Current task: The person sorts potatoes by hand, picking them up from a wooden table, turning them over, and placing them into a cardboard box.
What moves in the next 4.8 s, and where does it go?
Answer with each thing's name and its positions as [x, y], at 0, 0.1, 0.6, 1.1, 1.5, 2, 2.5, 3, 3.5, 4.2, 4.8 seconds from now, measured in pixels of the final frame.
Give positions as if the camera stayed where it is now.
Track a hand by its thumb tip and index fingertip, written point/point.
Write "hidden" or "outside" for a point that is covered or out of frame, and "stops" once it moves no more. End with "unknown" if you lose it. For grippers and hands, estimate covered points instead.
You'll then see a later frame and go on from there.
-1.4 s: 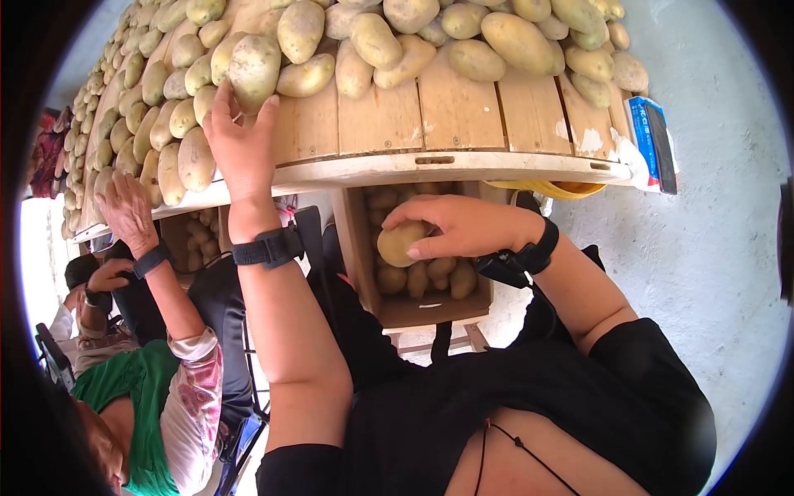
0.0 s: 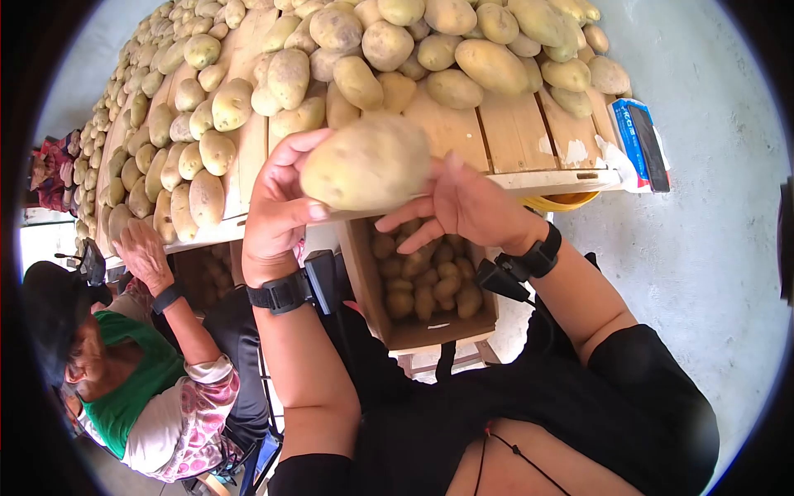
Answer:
large pale yellow potato: [366, 164] [415, 215] [404, 250] hidden hidden hidden hidden hidden hidden hidden hidden
oblong yellow potato: [298, 118] [298, 118] [298, 118] [298, 118] [301, 131] [364, 203] [412, 283] hidden hidden hidden hidden
pale potato with gray patches: [288, 77] [288, 77] [288, 77] [288, 77] [288, 77] [288, 77] [288, 77] [310, 101] [378, 155] [437, 264] hidden
left hand: [327, 201]/[331, 134] [358, 206]/[367, 163] [265, 143]/[267, 124] [300, 138]/[265, 116] [309, 144]/[275, 129] [357, 214]/[347, 177] [286, 140]/[262, 115] [318, 125]/[282, 97] [379, 185]/[358, 142] [331, 128]/[306, 107] [361, 126]/[330, 96]
right hand: [439, 148]/[384, 167] [434, 176]/[387, 185] [402, 258]/[390, 236] [397, 271]/[382, 246] [402, 271]/[389, 247] [401, 211]/[378, 187] [412, 293]/[393, 273] [396, 273]/[379, 252] [419, 182]/[391, 178] [435, 276]/[428, 261] [425, 268]/[415, 247]

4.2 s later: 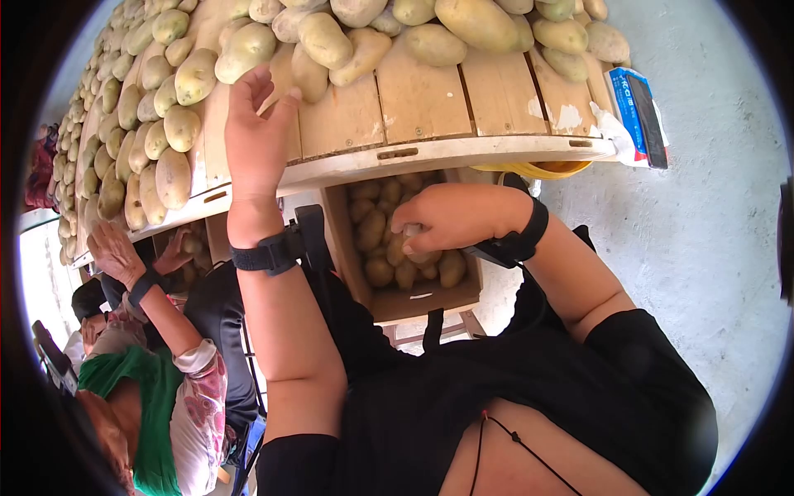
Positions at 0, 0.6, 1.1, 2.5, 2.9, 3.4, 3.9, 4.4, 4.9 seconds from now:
slender tan potato: [309, 72] [306, 76] [292, 94] hidden hidden hidden hidden hidden hidden
oblong yellow potato: [325, 40] [325, 40] [325, 40] [325, 40] [316, 57] [384, 197] hidden hidden hidden
tapered golden potato: [361, 56] [361, 56] [361, 56] [361, 56] [361, 56] [361, 56] [361, 56] [367, 59] [401, 117]
left hand: [295, 90]/[269, 70] [329, 86]/[295, 57] [279, 101]/[271, 90] [318, 72]/[273, 35] [318, 71]/[297, 60] [354, 164]/[361, 141] [298, 110]/[302, 88] [377, 82]/[338, 35] [378, 123]/[370, 90]
right hand: [411, 248]/[405, 231] [401, 239]/[390, 216] [395, 214]/[381, 191] [400, 242]/[386, 221] [396, 232]/[379, 210] [379, 193]/[357, 145] [379, 248]/[368, 234] [406, 86]/[397, 49] [408, 128]/[411, 75]

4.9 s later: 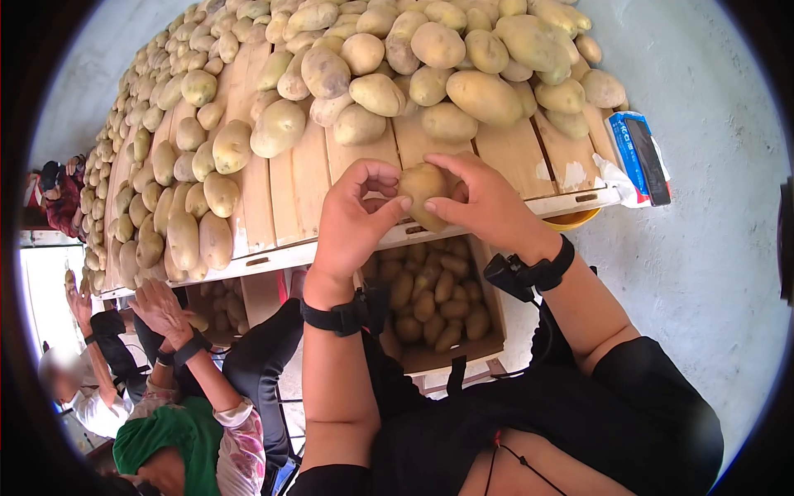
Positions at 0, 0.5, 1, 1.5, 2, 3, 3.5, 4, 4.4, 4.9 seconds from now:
tapered golden potato: [424, 195] [423, 202] [428, 337] hidden hidden hidden hidden hidden hidden hidden
round dusty potato: [359, 125] [359, 125] [359, 125] [359, 125] [392, 131] [438, 173] [447, 305] hidden hidden hidden
small pale yellow potato: [377, 94] [377, 94] [377, 94] [377, 94] [377, 94] [377, 94] [329, 139] [337, 149] [384, 153] [420, 175]
left hand: [405, 203]/[396, 173] [404, 225]/[402, 189] [376, 214]/[380, 186] [355, 168]/[323, 131] [399, 175]/[374, 126] [407, 181]/[414, 168] [333, 170]/[320, 148] [348, 175]/[323, 145] [356, 171]/[342, 145] [420, 200]/[418, 152]
right hand: [431, 206]/[431, 156] [432, 227]/[422, 176] [439, 337]/[420, 313] [496, 146]/[494, 123] [505, 132]/[515, 96] [449, 194]/[436, 158] [449, 302]/[427, 289] [432, 285]/[422, 266] [431, 275]/[419, 261] [437, 203]/[439, 158]

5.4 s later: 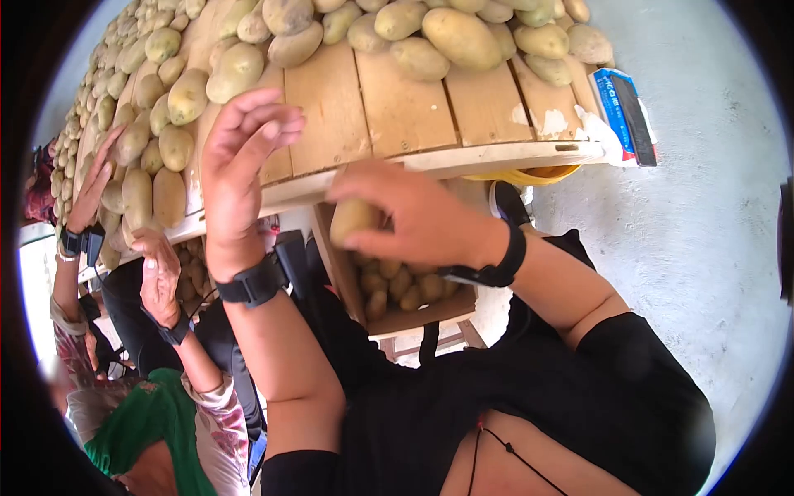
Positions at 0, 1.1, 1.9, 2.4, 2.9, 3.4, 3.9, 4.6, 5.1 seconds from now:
large long golden potato: [460, 38] [438, 97] [387, 102] [365, 90] [367, 90] [354, 98] [359, 87] stops
oval speckled potato: [419, 58] [431, 62] [420, 63] [419, 68] [425, 74] [396, 94] [364, 131] [352, 165] [351, 159]
left hand: [271, 125]/[278, 92] [374, 118]/[362, 69] [387, 148]/[392, 83] [360, 132]/[376, 86] [363, 132]/[376, 89] [375, 138]/[361, 67] [367, 167]/[350, 99] [349, 185]/[345, 143] [345, 181]/[346, 133]
right hand: [356, 239]/[336, 199] [452, 90]/[453, 48] [432, 107]/[416, 70] [431, 105]/[412, 85] [436, 96]/[419, 75] [429, 68]/[403, 67] [405, 95]/[381, 88] [386, 136]/[371, 136] [380, 132]/[373, 138]

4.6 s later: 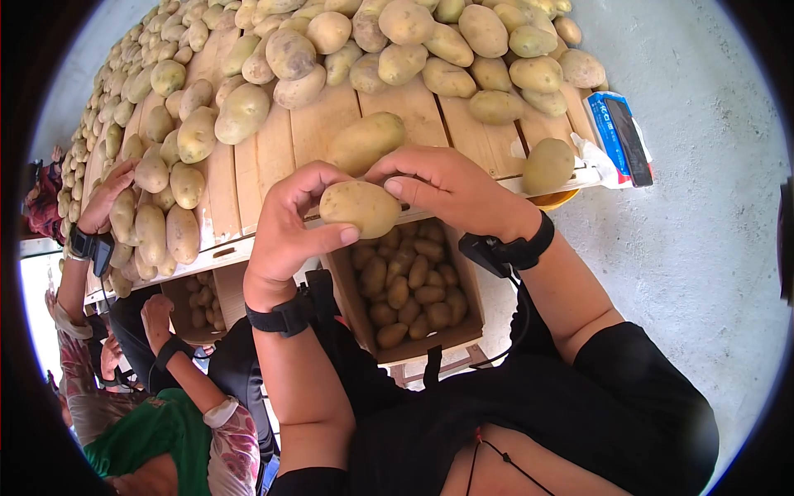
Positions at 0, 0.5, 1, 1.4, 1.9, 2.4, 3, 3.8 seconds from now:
left hand: [359, 233]/[353, 191] [355, 229]/[353, 181] [360, 228]/[356, 184] [365, 227]/[362, 181] stops

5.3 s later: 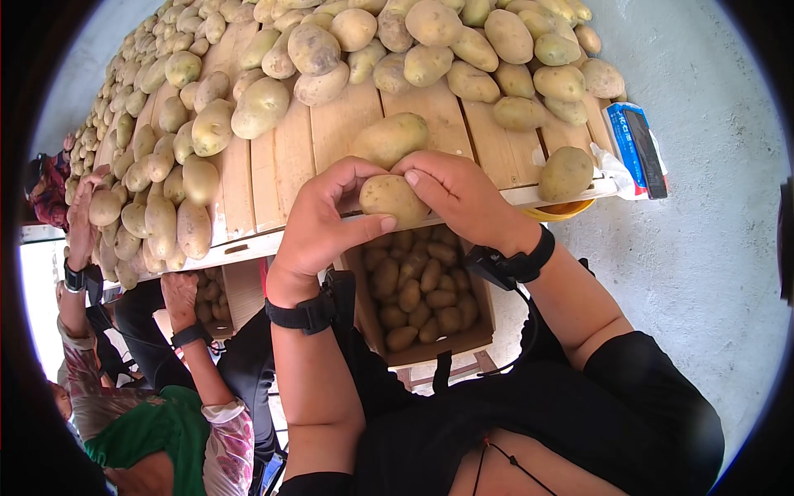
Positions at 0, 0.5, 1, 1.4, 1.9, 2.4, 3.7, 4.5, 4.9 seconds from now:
large long golden potato: [391, 139] [391, 139] [391, 139] [391, 139] [391, 139] [391, 139] [389, 148] [370, 182] [387, 233]
left hand: [393, 224]/[388, 179] [392, 221]/[389, 180] [393, 221]/[389, 180] [395, 220]/[390, 180] [385, 227]/[384, 172] [378, 228]/[372, 160] [340, 204]/[337, 164] [390, 213]/[376, 160] [392, 265]/[405, 198]
right hand: [411, 175]/[403, 179] [411, 174]/[404, 179] [411, 175]/[405, 179] [412, 174]/[405, 179] [417, 167]/[403, 179] [427, 157]/[398, 169] [410, 176]/[404, 124] [500, 126]/[508, 94] [516, 136]/[518, 102]

